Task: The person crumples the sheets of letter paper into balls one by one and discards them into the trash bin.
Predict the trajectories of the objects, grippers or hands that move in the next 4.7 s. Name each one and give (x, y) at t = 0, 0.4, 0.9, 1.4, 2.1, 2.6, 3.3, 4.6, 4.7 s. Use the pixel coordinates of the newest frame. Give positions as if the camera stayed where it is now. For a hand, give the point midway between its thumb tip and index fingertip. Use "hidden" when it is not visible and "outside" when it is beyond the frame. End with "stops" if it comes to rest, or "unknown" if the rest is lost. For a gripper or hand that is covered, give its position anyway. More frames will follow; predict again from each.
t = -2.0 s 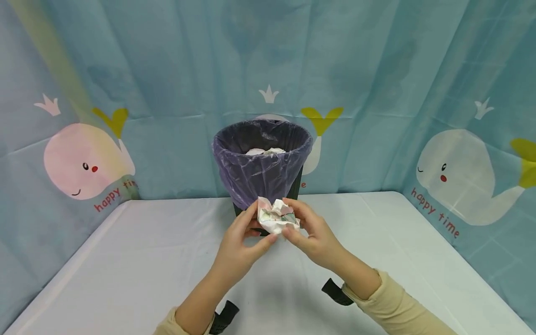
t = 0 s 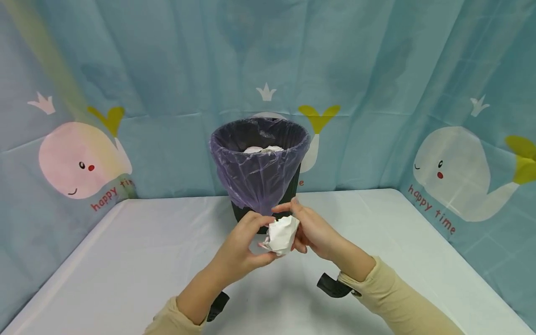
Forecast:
crumpled white letter paper: (281, 234) (274, 222) (274, 225) (275, 229) (275, 226) (268, 221) (268, 223) (270, 220) (271, 227)
left hand: (269, 237) (262, 228) (265, 232) (265, 237) (262, 228) (256, 219) (248, 214) (263, 224) (264, 231)
right hand: (274, 210) (272, 220) (272, 228) (274, 231) (273, 231) (266, 234) (266, 225) (269, 226) (270, 234)

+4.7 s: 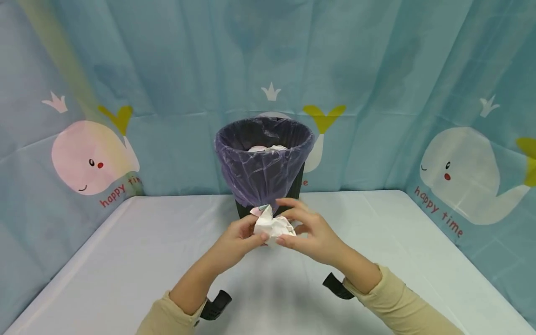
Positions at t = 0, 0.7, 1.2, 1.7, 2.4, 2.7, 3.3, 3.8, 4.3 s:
crumpled white letter paper: (273, 225) (278, 232) (281, 238) (278, 241) (273, 220) (273, 228) (276, 229) (281, 235) (276, 234)
left hand: (266, 229) (271, 232) (273, 247) (271, 245) (266, 226) (267, 233) (272, 235) (275, 231) (266, 234)
right hand: (271, 232) (277, 229) (278, 241) (276, 234) (270, 228) (272, 242) (269, 234) (274, 251) (271, 243)

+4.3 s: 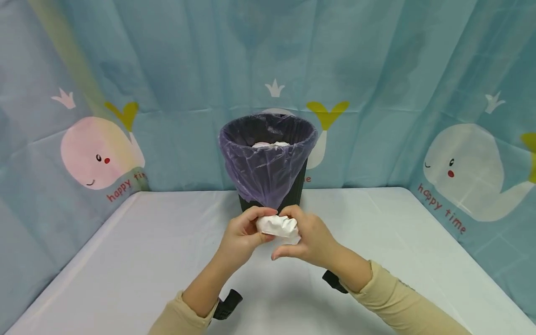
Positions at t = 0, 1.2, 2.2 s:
crumpled white letter paper: (279, 228) (303, 158) (242, 142)
left hand: (270, 227) (225, 140) (226, 135)
right hand: (274, 235) (307, 162) (290, 109)

